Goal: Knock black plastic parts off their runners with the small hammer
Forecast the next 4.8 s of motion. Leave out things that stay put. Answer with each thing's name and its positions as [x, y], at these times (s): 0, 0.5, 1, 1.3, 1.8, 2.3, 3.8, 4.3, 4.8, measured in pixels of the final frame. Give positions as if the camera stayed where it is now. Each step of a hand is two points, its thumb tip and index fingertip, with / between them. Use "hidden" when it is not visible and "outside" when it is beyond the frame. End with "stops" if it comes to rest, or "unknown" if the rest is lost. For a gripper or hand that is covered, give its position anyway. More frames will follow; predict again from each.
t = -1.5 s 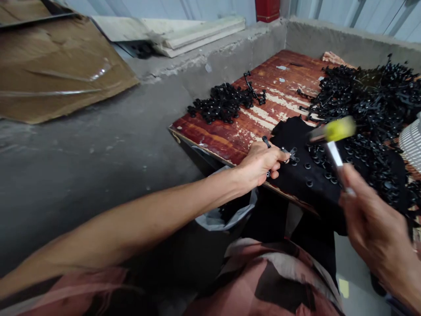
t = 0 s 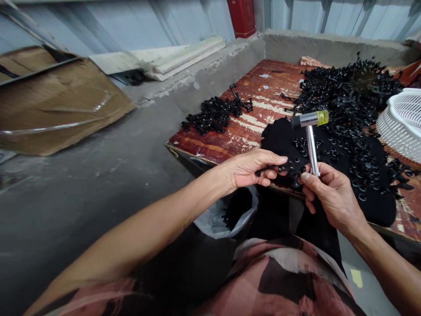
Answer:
small hammer with yellow and black tips: [313, 158] [308, 176] [329, 159] [319, 153] [323, 155] [349, 168] [319, 164] [332, 161] [316, 162]
black plastic runner with parts: [283, 169] [284, 177] [285, 173] [288, 172] [285, 163] [277, 157] stops
left hand: [288, 163]/[281, 165] [284, 167]/[281, 163] [283, 181]/[291, 174] [280, 180]/[288, 175] [291, 160]/[284, 163] [287, 153]/[282, 155] [285, 154]/[282, 155] [286, 155]/[281, 158] [285, 155]/[282, 159]
right hand: [300, 174]/[304, 175] [300, 193]/[299, 191] [317, 172]/[315, 170] [311, 165]/[307, 170] [315, 166]/[312, 167] [334, 179]/[332, 176] [331, 193]/[326, 162] [338, 192]/[335, 157] [334, 195]/[326, 164]

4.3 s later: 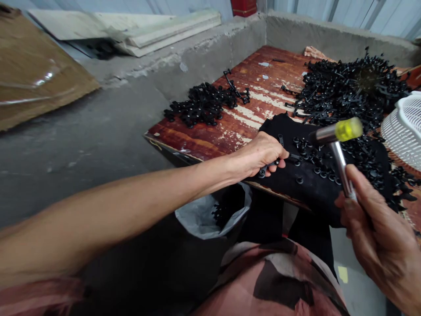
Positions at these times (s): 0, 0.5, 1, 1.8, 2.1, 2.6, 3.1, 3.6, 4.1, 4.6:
small hammer with yellow and black tips: [343, 171] [323, 170] [342, 169] [318, 177] [328, 172] [354, 200] [352, 200] [351, 200] [350, 199] [348, 198]
black plastic runner with parts: [276, 160] [276, 160] [276, 160] [304, 199] [302, 188] [291, 189] stops
left hand: [286, 157]/[281, 161] [285, 157]/[282, 162] [286, 156]/[282, 162] [294, 212]/[289, 221] [297, 193]/[287, 203] [292, 178]/[283, 190] stops
right hand: [345, 206]/[349, 168] [341, 208]/[336, 174] [342, 208]/[340, 174] [310, 191]/[309, 186] [327, 188]/[323, 186] [346, 213]/[345, 205] [344, 213]/[343, 205] [343, 213]/[343, 205] [342, 212]/[342, 204] [341, 213]/[340, 200]

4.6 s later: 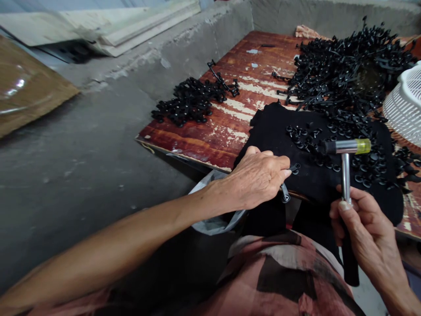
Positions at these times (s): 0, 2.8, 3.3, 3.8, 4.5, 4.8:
small hammer with yellow and black tips: [346, 185] hidden hidden [363, 181] [351, 176] [351, 179]
black plastic runner with parts: hidden hidden hidden [305, 86] [307, 190] [307, 187]
left hand: [285, 170]/[276, 185] [281, 95]/[282, 93] [293, 101]/[293, 91] [295, 93]/[301, 89] [305, 198]/[309, 184] [289, 134]/[300, 131]

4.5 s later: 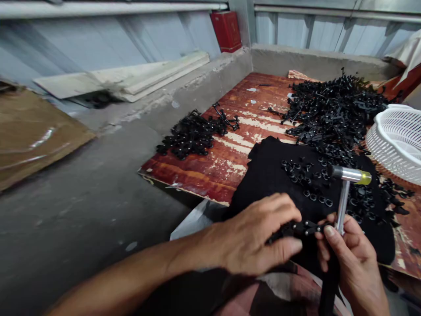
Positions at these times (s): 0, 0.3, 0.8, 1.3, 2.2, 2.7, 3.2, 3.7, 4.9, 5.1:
small hammer with yellow and black tips: [341, 213] [342, 217] [333, 222] [335, 224] stops
black plastic runner with parts: [301, 229] [302, 224] [297, 238] [300, 243] [304, 254] stops
small black plastic ring: hidden hidden hidden [269, 182] [272, 190] [275, 195] stops
left hand: [299, 242]/[303, 225] [284, 168]/[294, 165] [274, 185]/[276, 187] [264, 181]/[271, 179] [271, 190]/[274, 195] [279, 174]/[280, 175] [263, 177]/[265, 181] [272, 176]/[275, 174] [275, 176]/[277, 177] [280, 174]/[283, 173]
right hand: [325, 226]/[326, 221] [329, 226]/[327, 220] [322, 238]/[318, 227] [321, 235]/[319, 228] stops

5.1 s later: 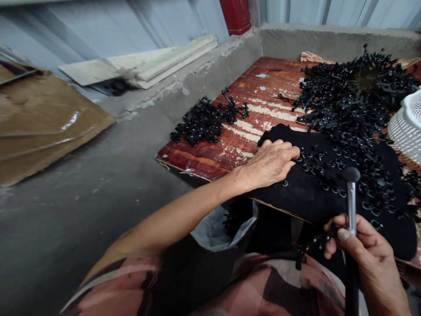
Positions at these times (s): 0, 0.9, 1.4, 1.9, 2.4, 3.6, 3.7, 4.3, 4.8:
left hand: [291, 162]/[294, 161] [296, 157]/[303, 154] [274, 156]/[273, 160] [301, 152]/[308, 153] [280, 153]/[285, 157] [303, 167]/[308, 168] [302, 168]/[304, 172] [310, 175]/[308, 172] [294, 164]/[290, 166]

